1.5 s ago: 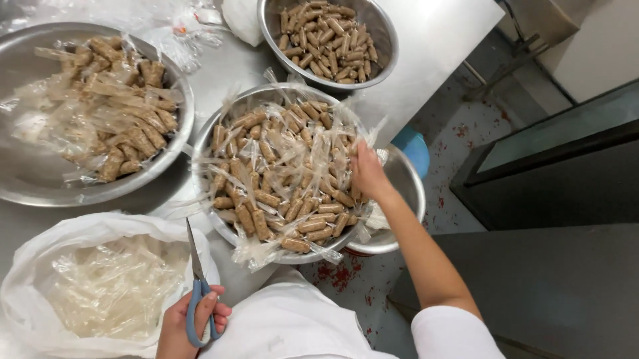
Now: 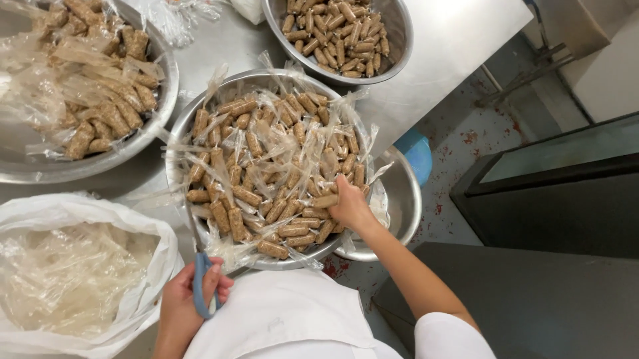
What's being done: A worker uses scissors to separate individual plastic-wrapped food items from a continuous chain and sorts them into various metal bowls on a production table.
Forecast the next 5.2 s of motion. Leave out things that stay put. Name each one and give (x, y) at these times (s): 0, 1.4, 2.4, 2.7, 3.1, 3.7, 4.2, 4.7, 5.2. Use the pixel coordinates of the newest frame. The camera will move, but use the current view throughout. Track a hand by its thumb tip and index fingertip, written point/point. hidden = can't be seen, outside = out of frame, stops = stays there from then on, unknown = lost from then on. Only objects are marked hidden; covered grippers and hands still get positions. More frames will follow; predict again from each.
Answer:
blue-handled scissors: (201, 259) (221, 258) (160, 294) (105, 333) outside outside outside outside outside
bunch of plastic-wrapped brown rolls: (326, 200) (336, 180) (306, 122) (161, 218) (102, 270) (87, 291) (105, 266) (102, 276) (38, 245)
left hand: (218, 265)/(224, 264) (238, 272)/(232, 249) (177, 309)/(174, 281) outside outside outside outside outside outside
right hand: (333, 206)/(337, 195) (331, 195)/(331, 171) (307, 124)/(297, 101) (156, 246)/(152, 222) (116, 294)/(97, 273) (99, 307)/(77, 293) (120, 278)/(99, 264) (117, 265)/(103, 267) (21, 257)/(21, 238)

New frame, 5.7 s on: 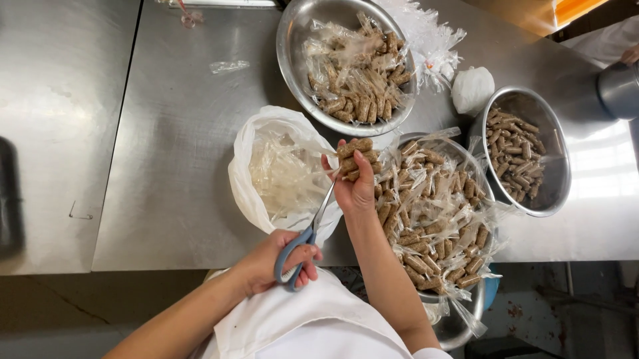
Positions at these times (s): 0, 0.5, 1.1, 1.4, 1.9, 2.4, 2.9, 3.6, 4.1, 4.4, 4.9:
blue-handled scissors: (310, 232) (307, 232) (306, 223) (304, 229) (293, 232) (274, 228) (261, 213) (358, 230) (376, 232) stops
bunch of plastic-wrapped brown rolls: (356, 160) (353, 165) (347, 175) (347, 174) (335, 176) (312, 187) hidden hidden hidden hidden hidden
left hand: (317, 249)/(318, 258) (316, 251)/(316, 260) (315, 241)/(316, 248) (313, 246)/(315, 256) (294, 260)/(290, 256) (272, 250)/(273, 254) (268, 228)/(267, 229) (363, 246)/(360, 246) (382, 247)/(377, 243) (381, 242)/(374, 238) (386, 244)/(378, 237)
right hand: (355, 152)/(354, 142) (353, 159)/(352, 150) (344, 169)/(344, 164) (346, 169)/(348, 168) (315, 183)/(325, 169) (306, 201)/(305, 180) (596, 175)/(601, 183) (472, 254)/(479, 253) (496, 246)/(510, 235) (502, 245)/(511, 229) (488, 242)/(499, 240)

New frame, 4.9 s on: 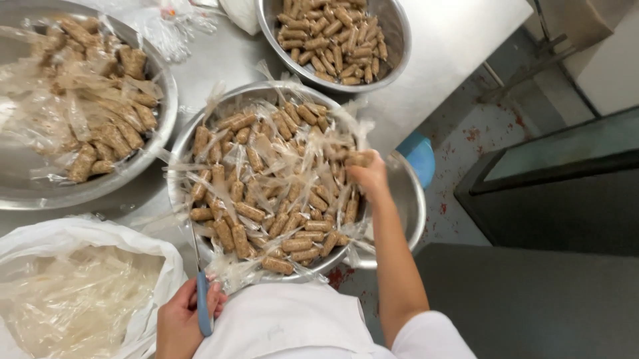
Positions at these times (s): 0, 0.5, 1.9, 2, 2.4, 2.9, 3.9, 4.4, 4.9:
blue-handled scissors: (201, 274) (179, 282) outside outside outside outside outside outside outside
bunch of plastic-wrapped brown rolls: (357, 160) (299, 114) (95, 297) (96, 293) (98, 301) (106, 281) (116, 295) (126, 292) (107, 295)
left hand: (217, 287)/(215, 278) (197, 291)/(197, 285) outside outside outside outside outside outside outside
right hand: (347, 168)/(358, 156) (304, 126)/(304, 107) (86, 335)/(68, 294) (90, 329)/(81, 277) (113, 323)/(73, 299) (127, 290)/(86, 264) (139, 275)/(74, 278) (147, 282)/(112, 283) (123, 313)/(100, 289)

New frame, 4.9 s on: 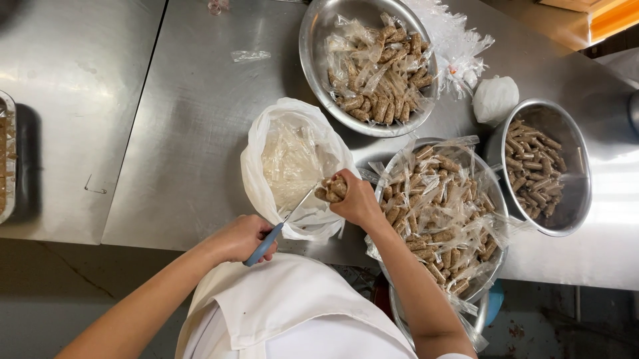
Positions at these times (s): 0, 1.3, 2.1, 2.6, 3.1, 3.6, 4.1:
blue-handled scissors: (279, 227) (332, 235) (323, 227) (323, 225) (320, 226) (318, 224) (300, 225)
bunch of plastic-wrapped brown rolls: (332, 188) (380, 153) (377, 158) (374, 161) (369, 164) (361, 173) (506, 163)
left hand: (277, 250)/(272, 251) (334, 254)/(336, 267) (329, 244)/(328, 255) (330, 244)/(329, 253) (327, 246)/(326, 252) (324, 243)/(325, 248) (307, 240)/(307, 252)
right hand: (331, 207)/(330, 182) (377, 154)/(376, 141) (376, 158)/(374, 148) (372, 160)/(372, 149) (367, 162)/(368, 152) (355, 172)/(361, 159) (527, 163)/(520, 150)

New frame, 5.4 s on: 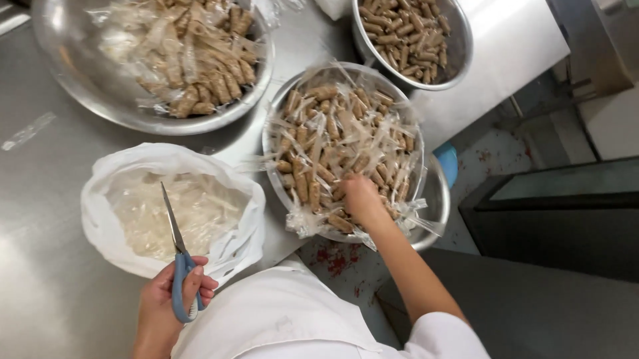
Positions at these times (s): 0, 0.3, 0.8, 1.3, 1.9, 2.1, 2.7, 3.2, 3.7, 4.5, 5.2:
blue-handled scissors: (182, 255) (222, 245) (267, 225) (292, 217) (293, 213) (292, 212) (305, 204) (359, 175) (316, 175) (232, 281) (198, 291)
bunch of plastic-wrapped brown rolls: (341, 189) (349, 182) (354, 205) (395, 168) (438, 138) (386, 171) (429, 125) (398, 144) (421, 133) (264, 196) (228, 217)
left hand: (199, 268)/(208, 265) (239, 258)/(243, 257) (283, 236)/(284, 236) (307, 227)/(305, 226) (308, 223)/(307, 222) (309, 223)/(308, 222) (322, 221)/(314, 198) (375, 201)/(360, 168) (337, 200)/(312, 169) (245, 302)/(243, 299) (205, 316)/(202, 312)
right hand: (355, 195)/(342, 194) (363, 190)/(342, 186) (369, 214)/(349, 202) (395, 178)/(398, 160) (426, 150)/(434, 125) (391, 185)/(376, 172) (426, 137)/(424, 97) (399, 150)/(390, 118) (424, 138)/(420, 104) (258, 220)/(242, 181) (235, 244)/(201, 210)

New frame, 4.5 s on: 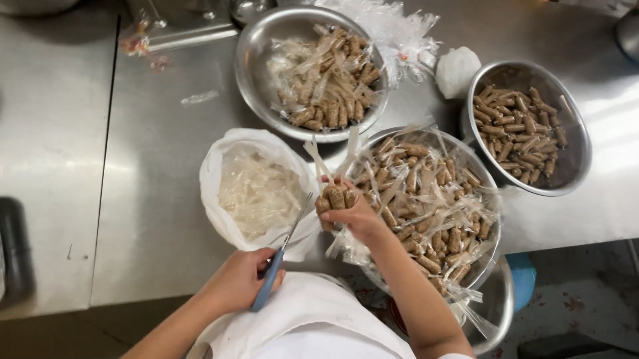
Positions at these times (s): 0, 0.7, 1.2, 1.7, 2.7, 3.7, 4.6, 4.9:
blue-handled scissors: (281, 252) (247, 252) (239, 254) (247, 251) (260, 256) (262, 243) (256, 239) (255, 245)
bunch of plastic-wrapped brown rolls: (335, 200) (300, 204) (295, 200) (294, 210) (311, 175) (310, 185) (307, 188) (318, 189)
left hand: (283, 274)/(281, 273) (243, 275)/(240, 272) (238, 279)/(238, 284) (248, 273)/(248, 275) (261, 277)/(265, 291) (268, 259)/(271, 269) (263, 254)/(268, 265) (260, 259)/(266, 270)
right hand: (323, 215)/(323, 182) (294, 229)/(283, 189) (302, 211)/(301, 177) (303, 214)/(300, 205) (314, 166)/(314, 159) (305, 179)/(309, 171) (302, 180)/(305, 179) (309, 181)/(332, 181)

